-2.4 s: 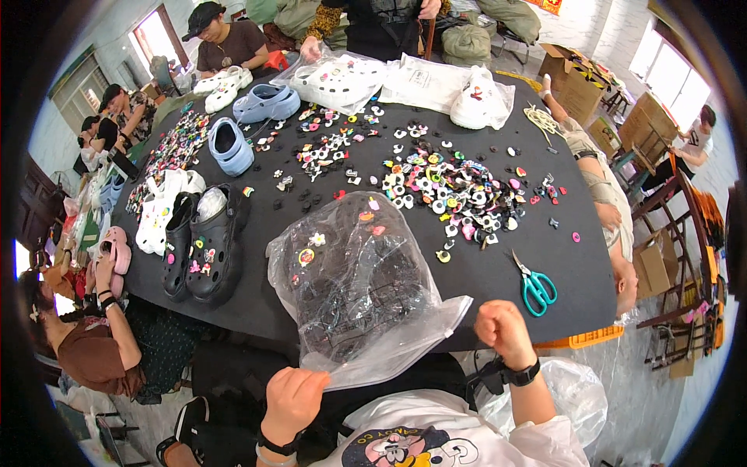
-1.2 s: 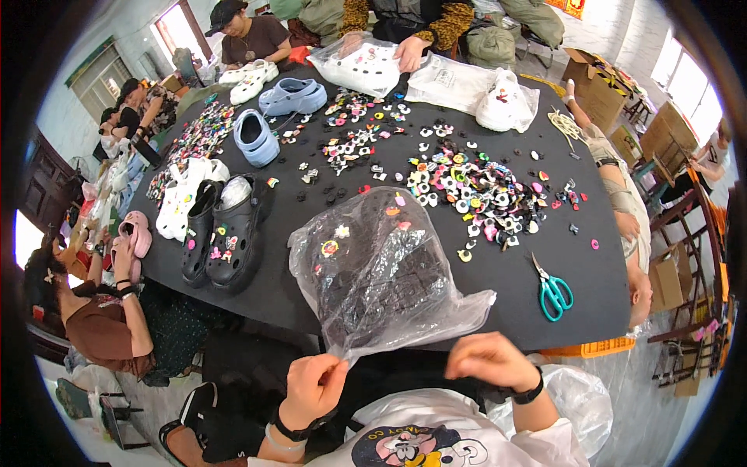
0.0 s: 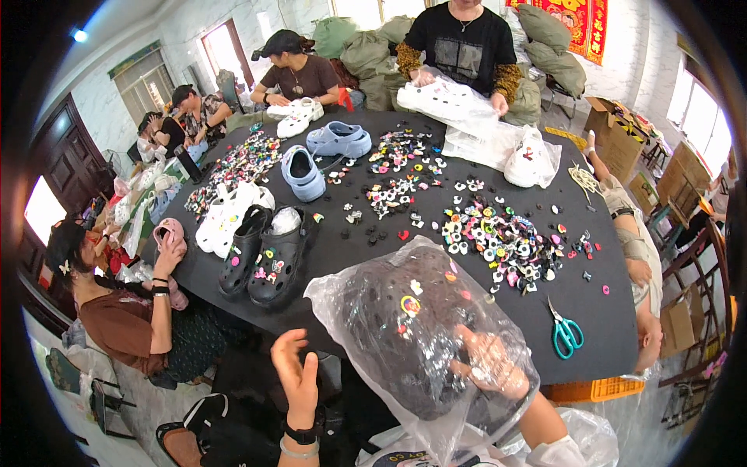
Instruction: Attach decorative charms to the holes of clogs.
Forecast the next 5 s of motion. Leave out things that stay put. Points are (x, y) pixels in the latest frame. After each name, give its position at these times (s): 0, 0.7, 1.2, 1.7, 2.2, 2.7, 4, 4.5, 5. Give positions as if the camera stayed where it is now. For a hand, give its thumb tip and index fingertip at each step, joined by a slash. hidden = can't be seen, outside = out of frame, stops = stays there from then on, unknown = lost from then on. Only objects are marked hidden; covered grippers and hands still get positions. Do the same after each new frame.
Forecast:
clear plastic bag: (420, 339) (415, 334) (416, 342) (414, 351) (359, 361) (281, 371) (272, 431) (272, 394) (350, 376)
black clog with white flower charm: (403, 344) (389, 368) (399, 378) (410, 381) (436, 412) (427, 341) (397, 301) stops
black clog with popsicle charm: (455, 309) (447, 321) (461, 356) (432, 324) (442, 347) (460, 298) (437, 271) stops
bunch of thin plastic ties: hidden hidden hidden hidden (489, 419) (464, 358) (416, 311) stops
left hand: (313, 355)/(300, 334) (314, 326)/(336, 308) (303, 327)/(315, 341) (298, 326)/(314, 326) (262, 331)/(272, 329) (202, 392)/(203, 379) (224, 400)/(226, 392) (223, 365)/(219, 356) (336, 409)/(343, 398)
right hand: (445, 367)/(458, 336) (446, 405)/(450, 379) (463, 375)/(463, 351) (453, 369)/(442, 352) (479, 394)/(466, 383) (472, 344)/(475, 322) (342, 450)/(310, 405) (362, 435)/(358, 432) (381, 386)/(374, 385)

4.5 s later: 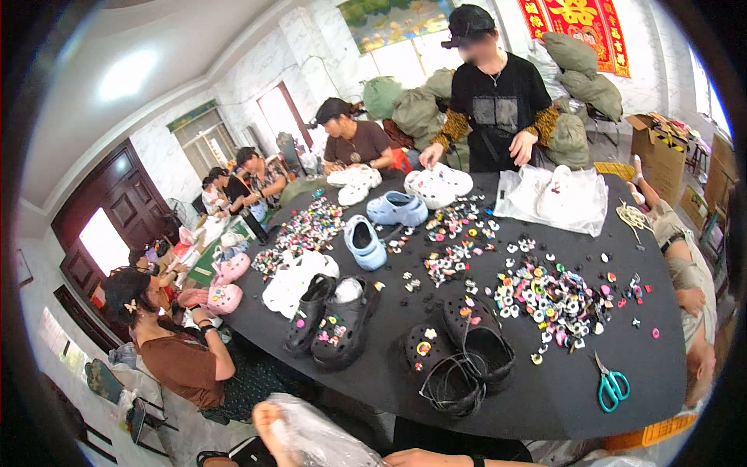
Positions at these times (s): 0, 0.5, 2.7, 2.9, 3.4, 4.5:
clear plastic bag: (321, 438) (394, 427) (483, 437) (550, 352) (513, 340) (481, 345)
black clog with white flower charm: (439, 368) (439, 368) (439, 368) (439, 368) (429, 355) (430, 356)
left hand: (278, 409)/(276, 401) (378, 455)/(385, 446) (454, 461)/(462, 435) (466, 418)/(469, 395) (488, 388)/(477, 364) (482, 391)/(475, 369)
right hand: outside (421, 437)/(413, 436) (507, 458)/(495, 435) (561, 373)/(562, 349) (528, 349)/(520, 328) (497, 354)/(486, 348)

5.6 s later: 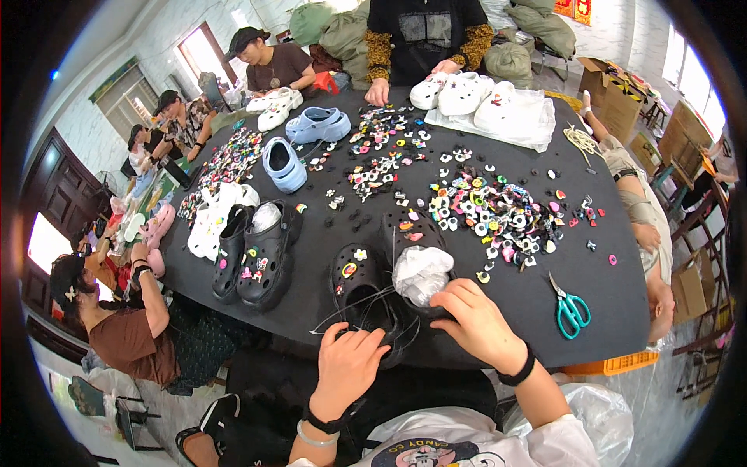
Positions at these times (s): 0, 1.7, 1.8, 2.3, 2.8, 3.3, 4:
black clog with popsicle charm: (417, 259) (423, 308) stops
teal-handled scissors: (568, 307) (548, 318) (540, 324) (448, 400) (454, 398) (443, 394) (438, 390)
bunch of thin plastic ties: (356, 315) (357, 358) (357, 360) (361, 367) (362, 368) (356, 362) (357, 362)
left hand: (387, 350)/(382, 338) (379, 411)/(360, 392) (377, 408)/(355, 385) (375, 414)/(364, 407) (363, 411)/(352, 406) (357, 409)/(348, 402) (357, 408)/(347, 401)
right hand: (440, 326)/(436, 304) (556, 337)/(561, 305) (550, 345)/(556, 307) (488, 416)/(436, 414) (496, 403)/(445, 418) (460, 414)/(435, 417) (458, 409)/(431, 418)

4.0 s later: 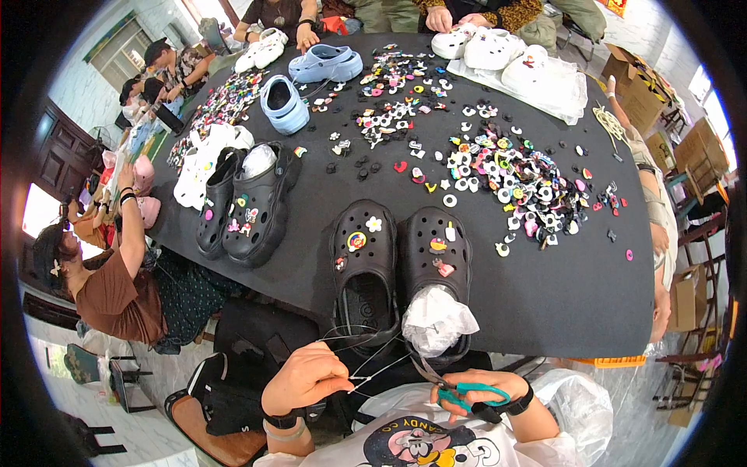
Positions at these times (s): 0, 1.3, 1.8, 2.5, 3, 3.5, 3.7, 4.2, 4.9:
teal-handled scissors: (455, 389) (442, 386) (442, 375) (511, 353) (551, 277) (580, 271) (588, 270) (603, 267) (572, 288)
bunch of thin plastic ties: (364, 356) (347, 360) (271, 339) (208, 344) (339, 447) hidden hidden hidden hidden
left hand: (355, 391)/(344, 382) (339, 400)/(327, 385) (187, 380)/(199, 377) (165, 372)/(171, 377) (320, 446)/(324, 449) (399, 466)/outside (384, 462)/(385, 462) (299, 420)/(300, 413) (356, 329)/(352, 289)
right hand: (465, 399)/(433, 403) (444, 400)/(423, 396) (439, 389)/(416, 358) (517, 356)/(502, 319) (508, 289)/(500, 256) (501, 274)/(501, 232) (523, 265)/(524, 221) (603, 276)/(608, 255) (574, 305)/(584, 282)

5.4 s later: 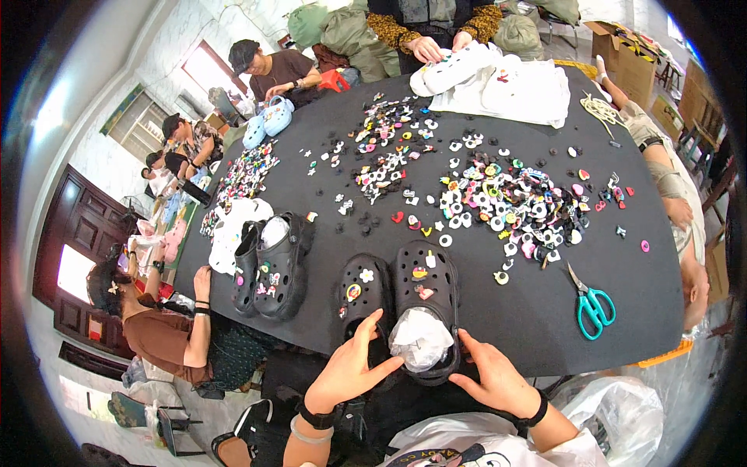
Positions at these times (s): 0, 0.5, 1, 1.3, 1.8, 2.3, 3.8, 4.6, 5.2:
clear plastic bag: (420, 339) (356, 342) (343, 337) (335, 335) (322, 330) (325, 285) (335, 283) stops
black clog with white flower charm: (365, 304) (357, 278) (361, 269) (373, 293) (382, 286) (403, 297) (407, 289) stops
black clog with popsicle charm: (426, 306) (395, 328) (379, 327) (375, 355) (375, 356) (347, 324) (356, 317) stops
left hand: (400, 359)/(377, 313) (375, 362)/(357, 306) (357, 355)/(363, 302) (349, 368)/(368, 327) (348, 368)/(363, 331) (320, 325)/(322, 306) (398, 374)/(333, 326) (401, 375)/(335, 326) (400, 379)/(337, 327)
right hand: (454, 380)/(466, 332) (385, 415)/(376, 370) (391, 409)/(369, 371) (455, 350)/(445, 301) (428, 320)/(434, 269) (452, 389)/(448, 355) (443, 314)/(448, 312) (444, 312)/(452, 307) (440, 314)/(446, 322)

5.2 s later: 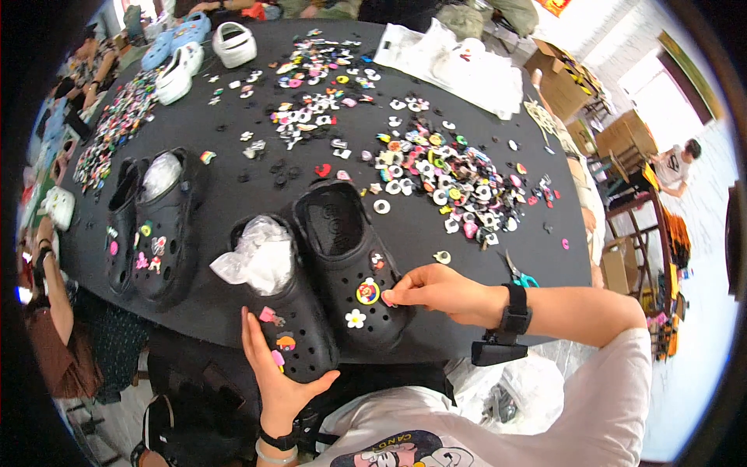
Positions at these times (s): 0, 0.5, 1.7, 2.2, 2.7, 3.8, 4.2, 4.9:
small pink charm: (388, 297) (389, 303) (363, 306) (371, 306) (378, 304) (390, 303) (378, 302) (361, 298)
left hand: (336, 373)/(251, 315) (336, 376)/(251, 320) (324, 379)/(236, 321) (326, 377)/(240, 317) (336, 377)/(247, 318) (340, 367)/(256, 311) (329, 368)/(245, 314) (319, 366)/(241, 311)
right hand: (386, 297)/(388, 304) (384, 305)/(405, 278) (371, 311)/(368, 258) (378, 308)/(368, 260) (377, 312)/(373, 260) (386, 309)/(386, 260) (374, 308)/(379, 257) (365, 306)/(369, 249)

